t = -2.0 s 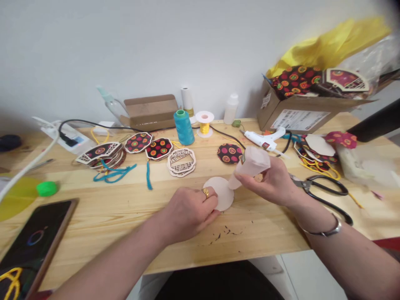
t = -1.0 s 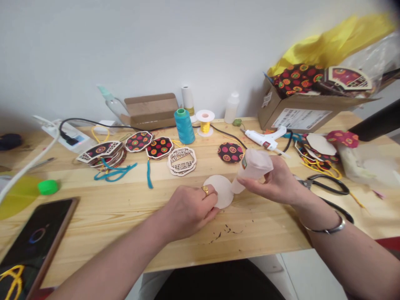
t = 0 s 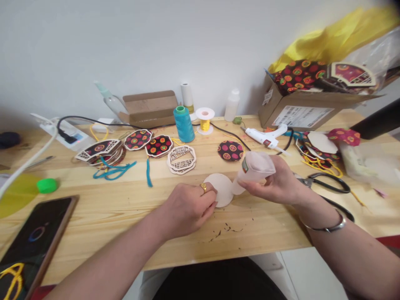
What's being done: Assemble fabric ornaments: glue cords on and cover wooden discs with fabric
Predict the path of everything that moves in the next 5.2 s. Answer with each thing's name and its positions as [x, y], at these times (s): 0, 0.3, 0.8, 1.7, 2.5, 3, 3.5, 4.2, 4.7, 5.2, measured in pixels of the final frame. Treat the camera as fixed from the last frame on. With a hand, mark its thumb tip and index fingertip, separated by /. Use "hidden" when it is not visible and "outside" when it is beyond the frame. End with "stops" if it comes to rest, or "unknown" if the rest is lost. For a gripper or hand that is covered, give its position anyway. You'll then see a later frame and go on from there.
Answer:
translucent glue bottle with label: [253, 170] [252, 178] [253, 175] [245, 183] [247, 181] [252, 176] [239, 180] [237, 181] [236, 179] [241, 181]
left hand: [213, 201]/[210, 204] [213, 201]/[209, 204] [213, 201]/[210, 204] [202, 195]/[194, 198] [205, 195]/[198, 199] [204, 194]/[197, 197] [201, 191]/[192, 196] [198, 189]/[191, 195] [197, 190]/[191, 195] [201, 190]/[194, 195]
right hand: [241, 182]/[249, 181] [238, 192]/[247, 189] [240, 188]/[248, 186] [229, 199]/[236, 192] [233, 196]/[240, 189] [236, 191]/[242, 184] [222, 197]/[227, 187] [220, 194]/[222, 183] [220, 192]/[225, 184] [225, 199]/[231, 192]

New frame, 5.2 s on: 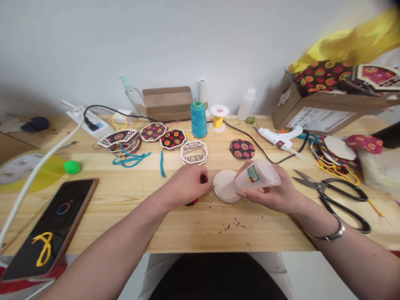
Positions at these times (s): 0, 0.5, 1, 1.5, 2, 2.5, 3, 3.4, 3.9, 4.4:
translucent glue bottle with label: [256, 176] [265, 164] [262, 166] [263, 166] [264, 161] [256, 161] [255, 164] [272, 152] [293, 127] [257, 106]
black patterned fabric circle: [197, 189] [198, 189] [197, 190] [197, 190] [198, 189] [198, 189] [198, 190] [197, 189] [195, 179] [206, 179]
left hand: [212, 183]/[205, 187] [213, 184]/[204, 187] [213, 184]/[205, 187] [212, 184]/[204, 187] [213, 184]/[204, 187] [213, 184]/[205, 187] [214, 184]/[205, 187] [213, 184]/[203, 187] [200, 152]/[204, 165] [209, 165]/[210, 167]
right hand: [238, 192]/[244, 186] [246, 178]/[253, 175] [245, 177]/[252, 175] [247, 178]/[252, 176] [245, 173]/[252, 171] [238, 170]/[245, 169] [238, 172]/[246, 171] [253, 160]/[257, 160] [276, 145]/[285, 116] [252, 114]/[267, 92]

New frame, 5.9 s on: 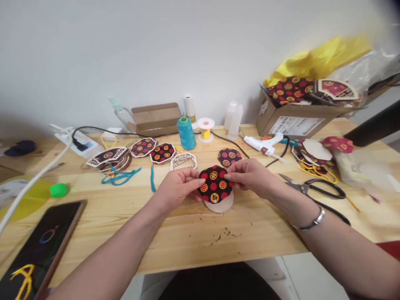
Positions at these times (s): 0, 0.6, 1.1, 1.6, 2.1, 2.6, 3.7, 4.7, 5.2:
black patterned fabric circle: [215, 184] [218, 185] [216, 181] [217, 184] [217, 191] [219, 194] [219, 195] [219, 194] [225, 214]
left hand: [208, 180]/[203, 182] [210, 182]/[205, 186] [211, 183]/[206, 188] [211, 186]/[206, 191] [209, 190]/[205, 198] [208, 190]/[200, 199] [206, 189]/[200, 197] [206, 189]/[200, 196] [213, 205]/[204, 210]
right hand: [222, 176]/[228, 179] [224, 176]/[228, 177] [222, 173]/[228, 174] [223, 174]/[229, 177] [228, 185]/[240, 192] [230, 188]/[242, 192] [233, 190]/[246, 193] [232, 191]/[245, 193] [244, 211]/[250, 210]

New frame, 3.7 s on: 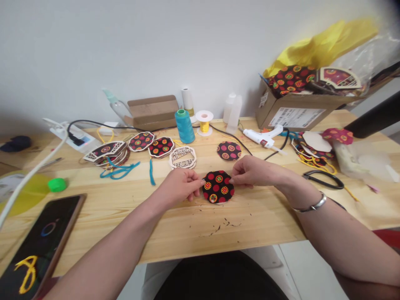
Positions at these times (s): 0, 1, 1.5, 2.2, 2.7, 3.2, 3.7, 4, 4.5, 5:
black patterned fabric circle: [218, 187] [218, 186] [223, 205] [218, 189] stops
left hand: [205, 182]/[198, 190] [205, 181]/[198, 189] [211, 196]/[203, 202] [207, 184]/[201, 189] [206, 182]/[200, 189] [205, 182]/[200, 188] [205, 183]/[200, 188] [204, 182]/[200, 188] [206, 171]/[193, 182] [185, 161]/[186, 181]
right hand: [232, 181]/[245, 185] [231, 183]/[244, 184] [242, 202]/[248, 200] [236, 187]/[247, 189] [235, 185]/[247, 187] [236, 185]/[247, 187] [234, 185]/[246, 188] [233, 185]/[245, 187] [221, 177]/[245, 186] [223, 159]/[233, 173]

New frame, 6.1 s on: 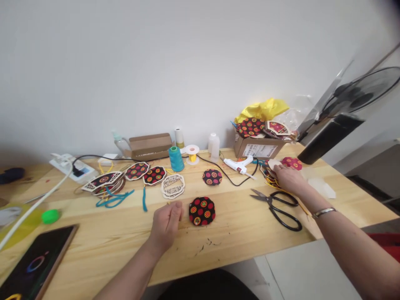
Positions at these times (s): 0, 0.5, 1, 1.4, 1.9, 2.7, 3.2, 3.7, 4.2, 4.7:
black patterned fabric circle: [202, 212] [202, 212] [202, 212] [202, 212] [202, 212] [202, 212] [198, 211] [196, 211] [194, 204] [225, 198]
scalloped wooden plate: [276, 165] [276, 164] [285, 167] [217, 203] [200, 223] [180, 194] [171, 189] stops
black patterned fabric circle: hidden hidden [285, 164] [219, 190] [202, 206] [225, 203] [239, 201] stops
left hand: [179, 203]/[179, 222] [176, 199]/[179, 219] [176, 202]/[180, 220] [187, 203]/[195, 200] [195, 212]/[197, 209] [172, 194]/[172, 198] [164, 192]/[165, 195] stops
right hand: [274, 172]/[276, 175] [280, 173]/[278, 172] [294, 167]/[293, 169] [226, 194]/[228, 204] [206, 198]/[207, 195] [226, 198]/[222, 196] [201, 222]/[202, 223] [198, 223]/[202, 227] [206, 209]/[206, 214] [241, 189]/[243, 188]

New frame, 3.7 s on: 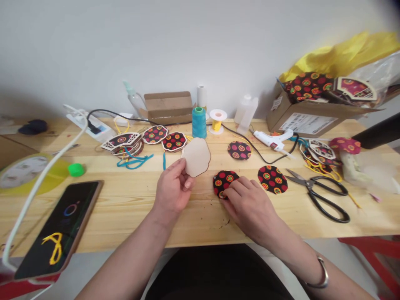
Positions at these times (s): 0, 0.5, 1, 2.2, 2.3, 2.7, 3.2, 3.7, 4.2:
round wooden disc: hidden [227, 187] [227, 187] [234, 181] [251, 170] [325, 143] [322, 143] [327, 145] [327, 145]
black patterned fabric circle: [226, 183] [230, 176] [260, 174] [273, 171] stops
scalloped wooden plate: [196, 157] [197, 157] [197, 158] [195, 158] [195, 158] [203, 162] [222, 188] [223, 190] [228, 196]
left hand: [188, 159]/[189, 162] [189, 159]/[190, 162] [190, 160]/[191, 162] [190, 159]/[189, 162] [190, 159]/[189, 162] [198, 162]/[194, 166] [219, 182]/[218, 186] [220, 185]/[211, 170] [223, 190]/[224, 180]
right hand: [224, 195]/[228, 200] [237, 183]/[235, 188] [278, 165]/[278, 166] [235, 192]/[242, 164] [249, 181]/[261, 154] [315, 148]/[337, 139] [311, 144]/[331, 140] [275, 170]/[274, 174] [259, 178]/[256, 183]

